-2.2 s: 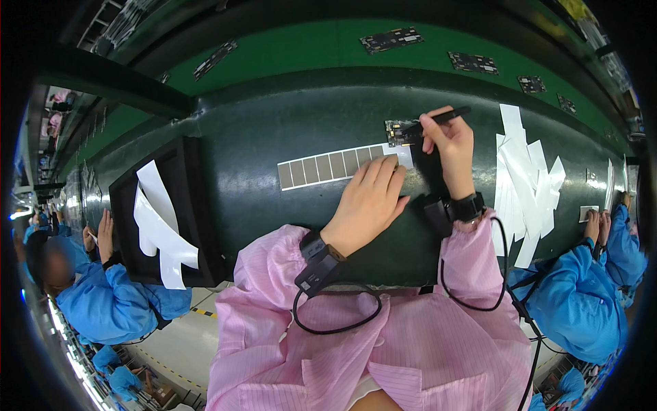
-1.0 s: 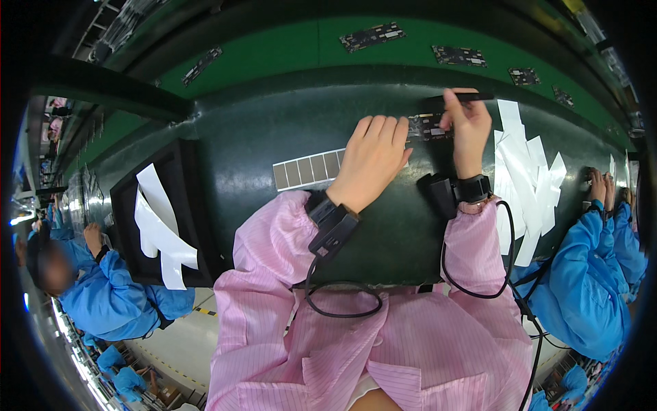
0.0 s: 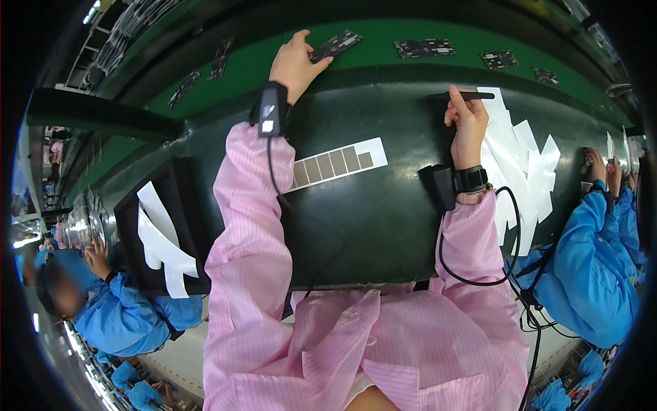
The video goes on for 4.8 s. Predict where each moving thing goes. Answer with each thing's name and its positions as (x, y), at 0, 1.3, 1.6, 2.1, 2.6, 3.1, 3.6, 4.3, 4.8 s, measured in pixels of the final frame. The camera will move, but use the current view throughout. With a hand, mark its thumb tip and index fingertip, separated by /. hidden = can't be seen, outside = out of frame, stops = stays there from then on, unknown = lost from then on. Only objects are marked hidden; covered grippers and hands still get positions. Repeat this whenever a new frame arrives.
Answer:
black tweezers: (464, 96) (401, 144) (399, 141) (416, 117) (411, 115) (410, 115) (416, 120) (396, 136) (401, 128)
black circuit board: (335, 46) (380, 129) stops
left hand: (328, 61)/(307, 36) (380, 203)/(378, 173) (379, 199)/(376, 170) (379, 198)/(377, 170) (382, 191)/(380, 162) (382, 190)/(379, 160) (383, 195)/(382, 165) (380, 203)/(381, 176) (381, 202)/(380, 174)
right hand: (451, 87)/(450, 90) (384, 148)/(389, 146) (382, 144)/(386, 142) (398, 119)/(399, 118) (393, 118)/(397, 121) (392, 120)/(395, 120) (399, 122)/(402, 119) (378, 143)/(382, 140) (380, 134)/(383, 134)

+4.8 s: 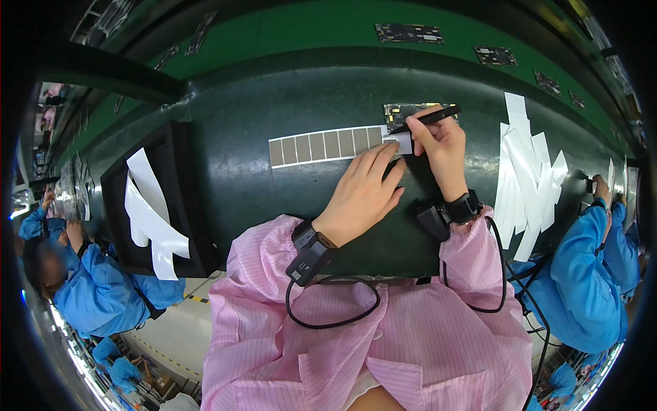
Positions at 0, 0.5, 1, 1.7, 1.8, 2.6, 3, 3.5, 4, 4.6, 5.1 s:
black tweezers: (429, 118) (440, 95) (436, 96) (483, 101) (483, 101) (479, 97) (494, 99) (429, 126) (426, 130) (451, 114) (441, 111)
black circuit board: (419, 115) (419, 115) (419, 115) (431, 102) (415, 70) (213, 27) stops
black circuit board: (409, 33) (409, 33) (409, 33) (409, 33) (409, 33) (384, 28) (435, 121) (421, 120) stops
left hand: (398, 191)/(402, 162) (402, 159)/(406, 131) (400, 159)/(403, 130) (402, 115)/(409, 82) (385, 93)/(389, 56) (371, 40)/(363, 9) (417, 133)/(419, 98) (391, 180)/(394, 161) (393, 183)/(397, 160) (397, 184)/(403, 158) (397, 177)/(403, 150)
right hand: (407, 121)/(410, 122) (423, 92)/(424, 94) (419, 93)/(421, 96) (473, 92)/(471, 94) (472, 92)/(470, 94) (466, 87)/(463, 90) (487, 90)/(483, 90) (409, 131)/(414, 128) (408, 134)/(412, 131) (435, 113)/(435, 113) (425, 112)/(425, 113)

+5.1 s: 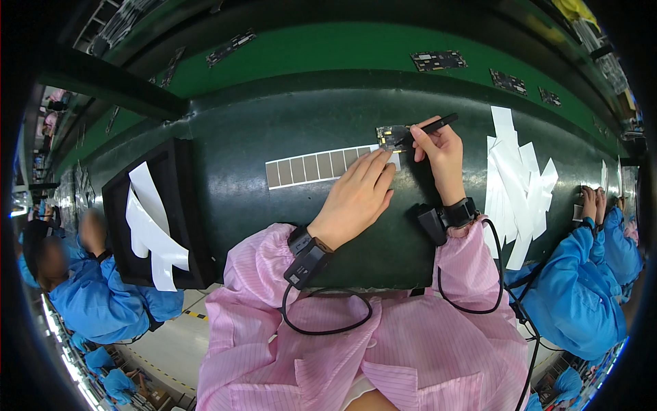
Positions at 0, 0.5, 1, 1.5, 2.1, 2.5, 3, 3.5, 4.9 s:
black tweezers: (429, 128) (442, 129) (411, 144) (421, 129) (422, 118) (422, 112) (480, 113) (469, 114) (490, 120)
black circuit board: (409, 137) (409, 137) (409, 137) (409, 137) (409, 137) (409, 137) (425, 135) (261, 40) (261, 40)
black circuit board: (438, 61) (438, 61) (438, 61) (438, 61) (438, 61) (438, 61) (438, 61) (438, 61) (413, 130)
left hand: (387, 193)/(393, 166) (391, 196)/(396, 165) (390, 206)/(392, 178) (389, 203)/(391, 178) (392, 184)/(393, 153) (394, 182)/(393, 152) (408, 152)/(410, 131) (368, 57)/(352, 29) (391, 121)/(386, 118)
right hand: (413, 129)/(414, 130) (426, 128)/(427, 126) (392, 149)/(397, 145) (406, 129)/(409, 130) unknown

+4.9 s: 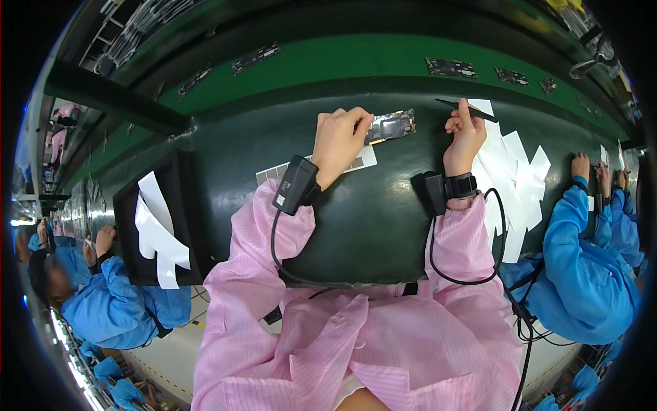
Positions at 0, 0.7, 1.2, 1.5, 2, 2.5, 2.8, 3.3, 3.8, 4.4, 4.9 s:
black tweezers: (468, 110) (393, 140) (389, 147) (390, 147) (402, 131) (399, 118) (396, 120) (396, 121) (398, 120) (388, 140) (389, 139)
left hand: (369, 121)/(366, 119) (358, 196)/(356, 163) (368, 201)/(366, 167) (371, 202)/(367, 168) (371, 198)/(370, 168) (365, 189)/(364, 157) (364, 188)/(363, 157) (364, 188)/(363, 157) (366, 185)/(364, 151) (365, 195)/(366, 168) (366, 193)/(365, 165)
right hand: (463, 100)/(460, 103) (377, 146)/(382, 141) (374, 149)/(378, 145) (376, 149)/(379, 146) (384, 134)/(388, 133) (383, 122)/(386, 123) (378, 125)/(381, 125) (379, 125)/(382, 124) (381, 124)/(385, 123) (372, 145)/(377, 141) (372, 142)/(377, 142)

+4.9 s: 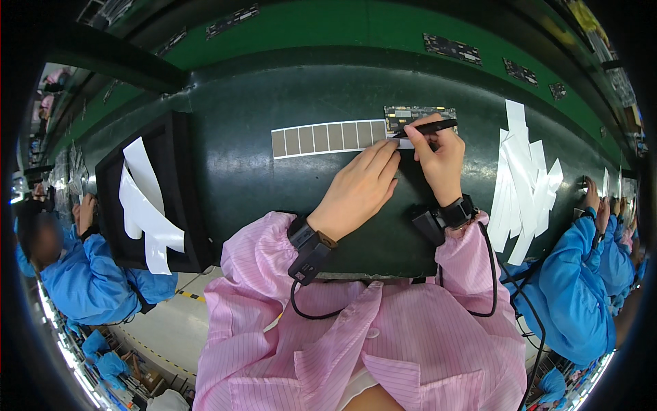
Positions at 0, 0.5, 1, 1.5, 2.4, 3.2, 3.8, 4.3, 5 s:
black tweezers: (426, 128) (436, 94) (431, 96) (456, 97) (492, 115) (491, 113) (430, 128) (428, 131) (436, 99)
black circuit board: (420, 119) (420, 119) (420, 119) (413, 120) (229, 5) stops
black circuit board: (452, 48) (452, 48) (452, 48) (452, 48) (437, 48) (426, 107) (408, 111) stops
left hand: (392, 183)/(397, 153) (397, 162)/(400, 132) (394, 163)/(397, 133) (396, 152)/(400, 121) (412, 56)/(409, 28) (412, 119)/(414, 86) (392, 182)/(398, 160) (394, 183)/(400, 158) (392, 172)/(398, 144)
right hand: (407, 128)/(412, 128) (416, 95)/(419, 98) (414, 95)/(416, 99) (435, 95)/(438, 93) (473, 107)/(474, 106) (480, 105)/(479, 103) (412, 131)/(419, 127) (411, 134)/(417, 132) (418, 100)/(420, 102)

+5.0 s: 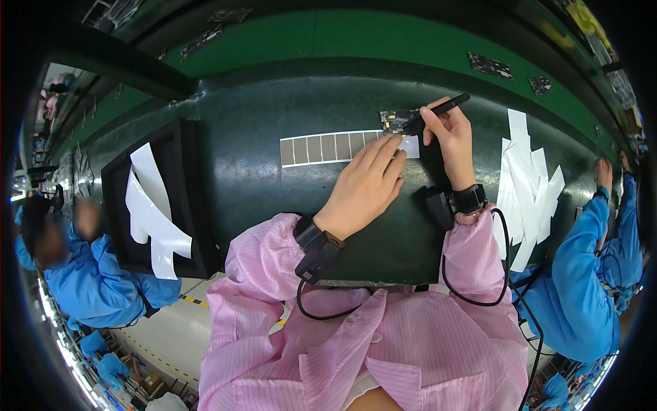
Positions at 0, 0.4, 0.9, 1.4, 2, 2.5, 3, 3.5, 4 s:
black tweezers: (439, 109) (433, 109) (433, 110) (430, 139) (443, 108) (423, 92) (424, 90) (461, 98) (488, 122)
black circuit board: (413, 120) (413, 120) (413, 120) (413, 120) (413, 120) (413, 120) (413, 120) (426, 121) (340, 16)
left hand: (397, 181)/(403, 154) (393, 178)/(397, 150) (394, 176)/(398, 146) (396, 187)/(404, 156) (395, 184)/(405, 151) (396, 170)/(398, 135) (396, 169)/(400, 133) (405, 136)/(410, 104) (377, 43)/(370, 8)
right hand: (422, 111)/(424, 112) (415, 111)/(418, 113) (414, 114)/(417, 114) (414, 140)/(417, 138) (427, 106)/(427, 107) (412, 89)/(413, 95) (409, 90)/(411, 96) (450, 94)/(452, 92) (471, 115)/(472, 113)

